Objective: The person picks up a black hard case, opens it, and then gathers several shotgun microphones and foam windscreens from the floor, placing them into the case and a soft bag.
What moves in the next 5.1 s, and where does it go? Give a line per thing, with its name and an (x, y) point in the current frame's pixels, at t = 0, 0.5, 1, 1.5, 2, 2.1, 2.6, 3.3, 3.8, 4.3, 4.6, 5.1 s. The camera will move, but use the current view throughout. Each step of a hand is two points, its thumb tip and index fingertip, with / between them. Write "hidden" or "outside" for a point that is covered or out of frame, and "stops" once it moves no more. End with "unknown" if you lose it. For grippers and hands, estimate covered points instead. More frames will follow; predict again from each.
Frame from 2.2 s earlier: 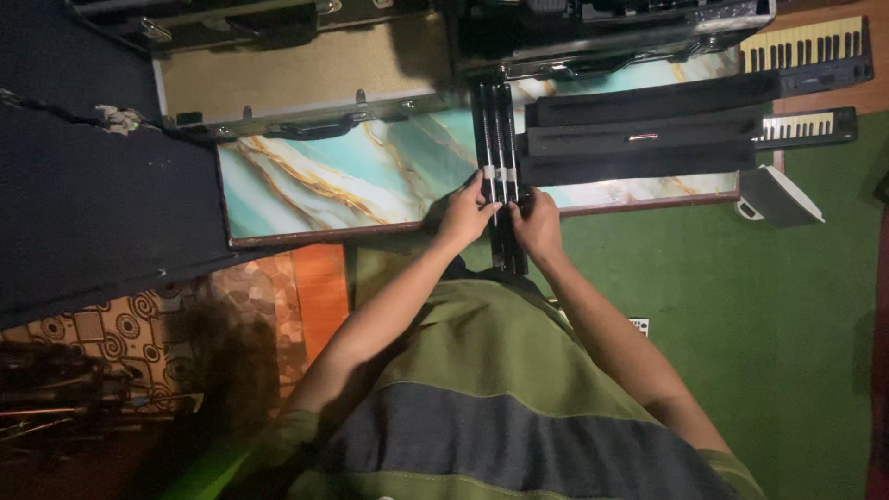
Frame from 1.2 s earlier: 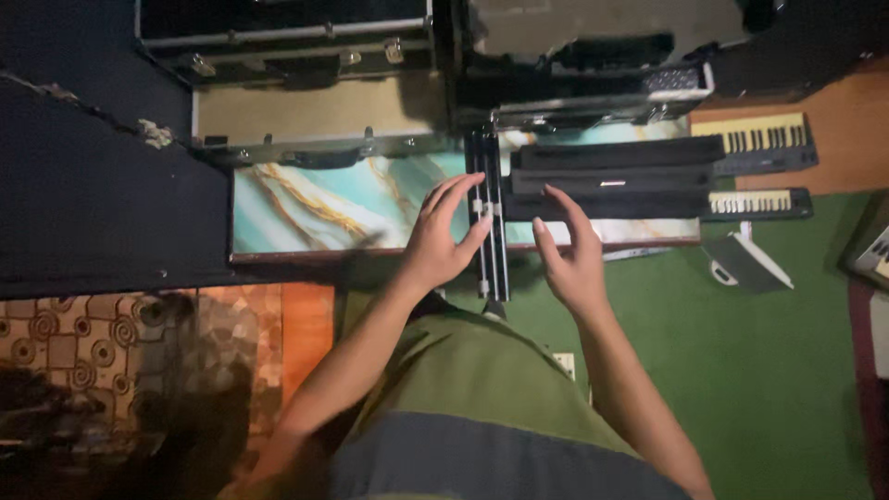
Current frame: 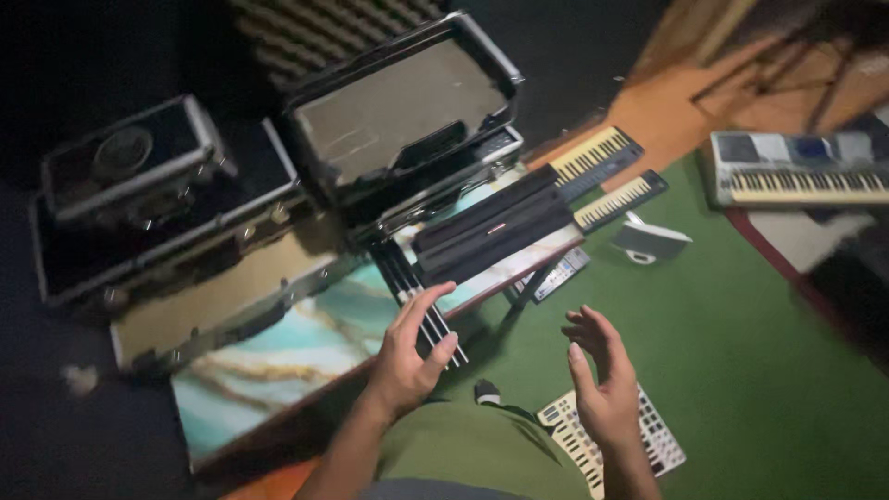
left hand: (453, 338)/(446, 287) (485, 369)/(505, 337) outside outside outside outside outside outside outside outside outside outside
right hand: (572, 349)/(585, 308) (580, 466)/(614, 440) outside outside outside outside outside outside outside outside outside outside

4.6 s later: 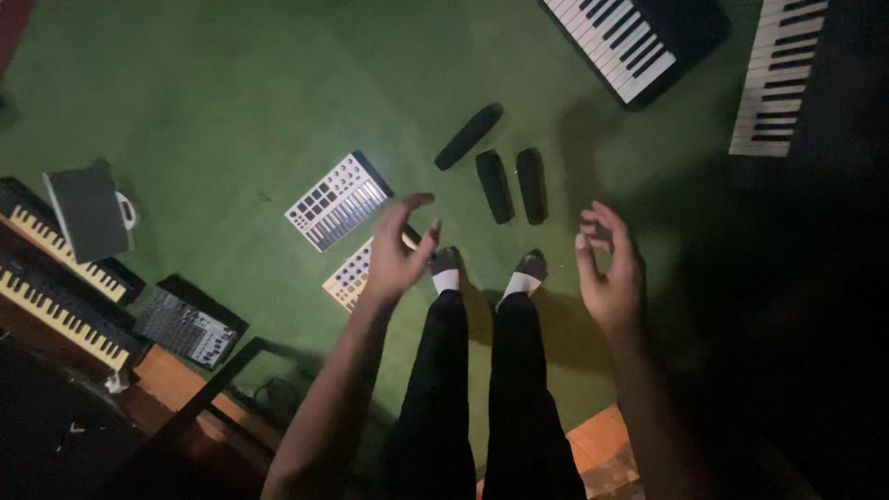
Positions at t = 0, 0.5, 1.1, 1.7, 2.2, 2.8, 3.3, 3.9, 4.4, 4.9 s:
black foam windscreen: (468, 136) (468, 136) (476, 129) (468, 144) (502, 207) (484, 363) (392, 409) outside outside outside
black foam windscreen: (495, 186) (495, 186) (493, 184) (503, 178) (533, 209) (544, 337) (508, 308) outside outside outside
black foam windscreen: (531, 186) (531, 186) (529, 176) (526, 169) (552, 222) (579, 350) (580, 321) outside outside outside
left hand: (434, 230)/(427, 199) (446, 180)/(443, 174) (453, 163)/(454, 151) (466, 177)/(464, 163) (504, 270)/(484, 212) (546, 434)/(476, 346) outside/(409, 405) outside outside outside
right hand: (581, 240)/(596, 208) (527, 202)/(541, 186) (498, 208)/(528, 181) (512, 199)/(535, 175) (532, 249)/(566, 219) (541, 369)/(578, 314) (580, 395)/(627, 325) outside outside outside

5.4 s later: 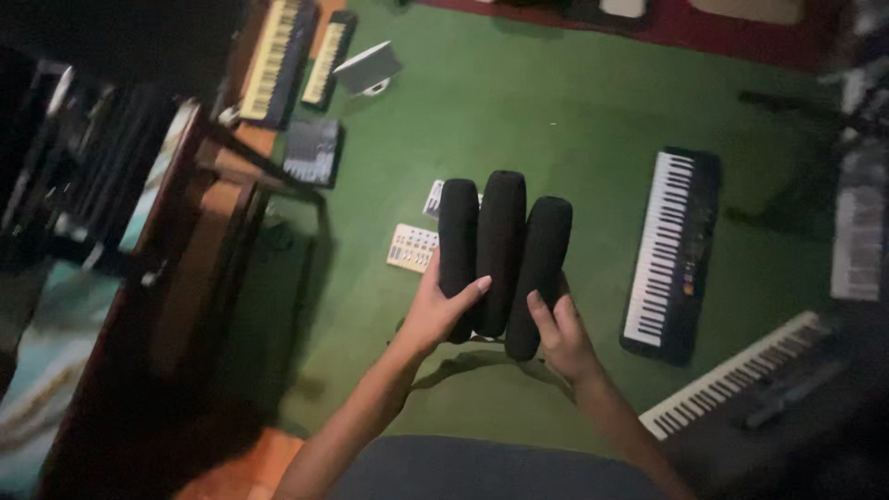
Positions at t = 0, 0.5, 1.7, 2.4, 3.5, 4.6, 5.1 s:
black foam windscreen: (457, 256) (340, 306) (108, 421) (69, 341) (71, 329) (63, 320) (63, 320)
black foam windscreen: (499, 253) (375, 283) (124, 384) (77, 308) (79, 305) (67, 297) (67, 297)
black foam windscreen: (538, 276) (418, 269) (150, 352) (95, 275) (92, 284) (80, 278) (80, 278)
left hand: (486, 285)/(464, 238) (359, 325)/(326, 287) (111, 414)/(94, 416) (80, 340)/(92, 366) (79, 325)/(85, 338) outside outside
right hand: (536, 298)/(538, 308) (413, 288)/(428, 249) (148, 369)/(138, 343) (73, 285)/(57, 265) (66, 294)/(62, 277) outside outside

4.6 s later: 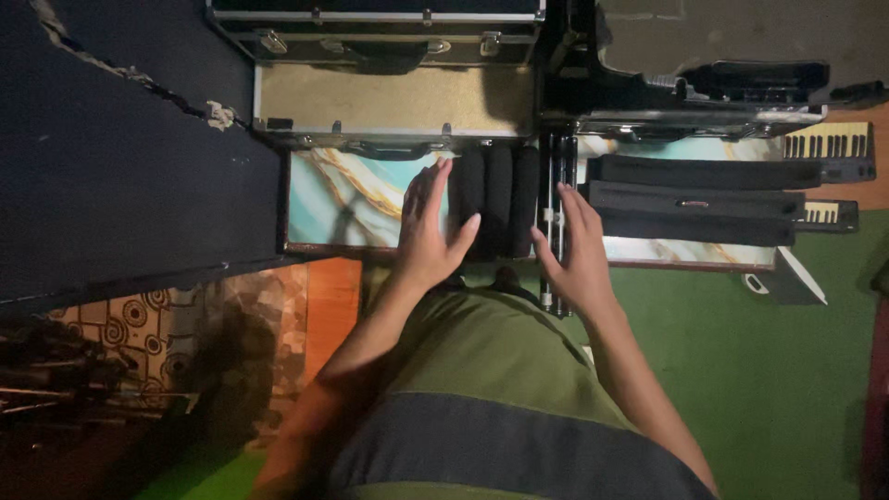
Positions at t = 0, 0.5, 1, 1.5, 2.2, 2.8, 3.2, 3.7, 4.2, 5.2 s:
long black soft pouch: (690, 228) (690, 228) (690, 228) (690, 228) (690, 228) (690, 228) (686, 225) (685, 229) (699, 230) (788, 221)
left hand: (474, 218)/(444, 164) (476, 244)/(457, 189) (563, 268)/(570, 222) (715, 303)/(723, 268) (759, 268)/(763, 239) (705, 213)/(700, 211) (695, 209)/(684, 209) (683, 208)/(675, 209) (672, 247)/(667, 234) (720, 236)/(720, 219)
right hand: (537, 235)/(565, 189) (544, 262)/(570, 220) (632, 306)/(671, 279) (776, 355)/(814, 329) (823, 301)/(851, 275) (741, 220)/(741, 212) (712, 214)/(711, 207) (702, 217)/(701, 212) (748, 251)/(756, 238) (877, 247)/outside

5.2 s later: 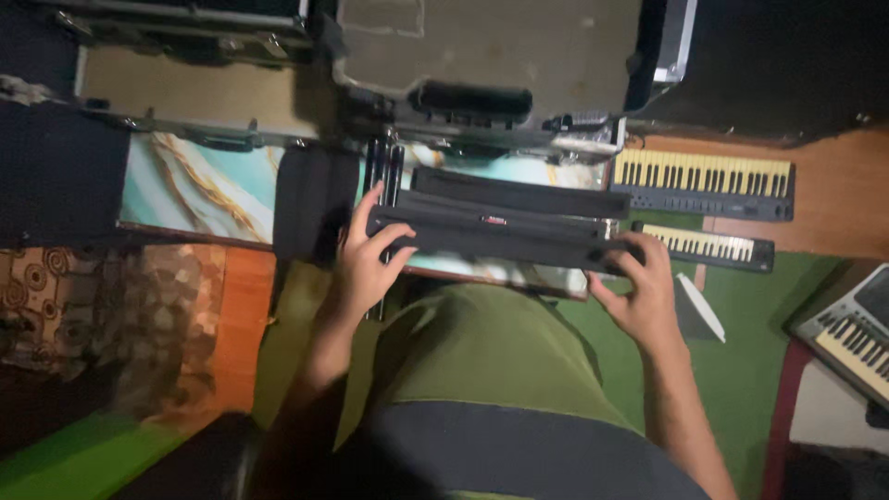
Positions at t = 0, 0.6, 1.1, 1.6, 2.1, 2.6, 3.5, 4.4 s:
long black soft pouch: (500, 242) (492, 213) (477, 91) outside outside outside outside outside
left hand: (415, 248)/(409, 230) (367, 225)/(354, 205) (348, 109)/(339, 87) outside outside outside stops
right hand: (590, 277)/(608, 258) (627, 250)/(646, 225) (618, 137)/(627, 108) outside outside outside outside outside

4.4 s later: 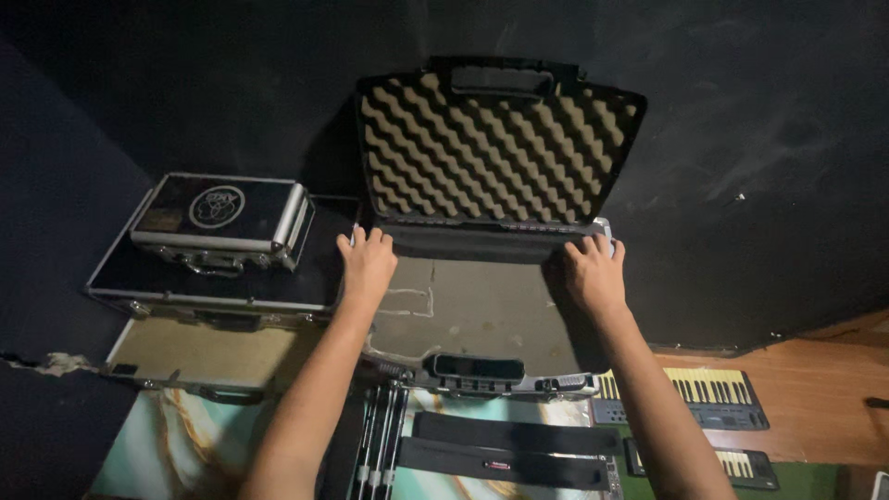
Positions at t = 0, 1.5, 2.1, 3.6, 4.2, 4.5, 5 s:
long black soft pouch: (476, 246) (492, 310) (492, 310) hidden hidden hidden hidden
black shotgun microphone: (363, 474) (363, 474) (363, 474) (367, 474) (364, 469) (341, 476) outside
left hand: (385, 248)/(383, 242) (435, 420)/(414, 352) outside/(384, 465) outside outside outside outside
right hand: (572, 264)/(569, 244) (543, 386)/(546, 343) (523, 472)/(516, 433) (394, 417)/(398, 416) (391, 413)/(392, 415) (392, 418)/(386, 414) (419, 471)/(403, 445)

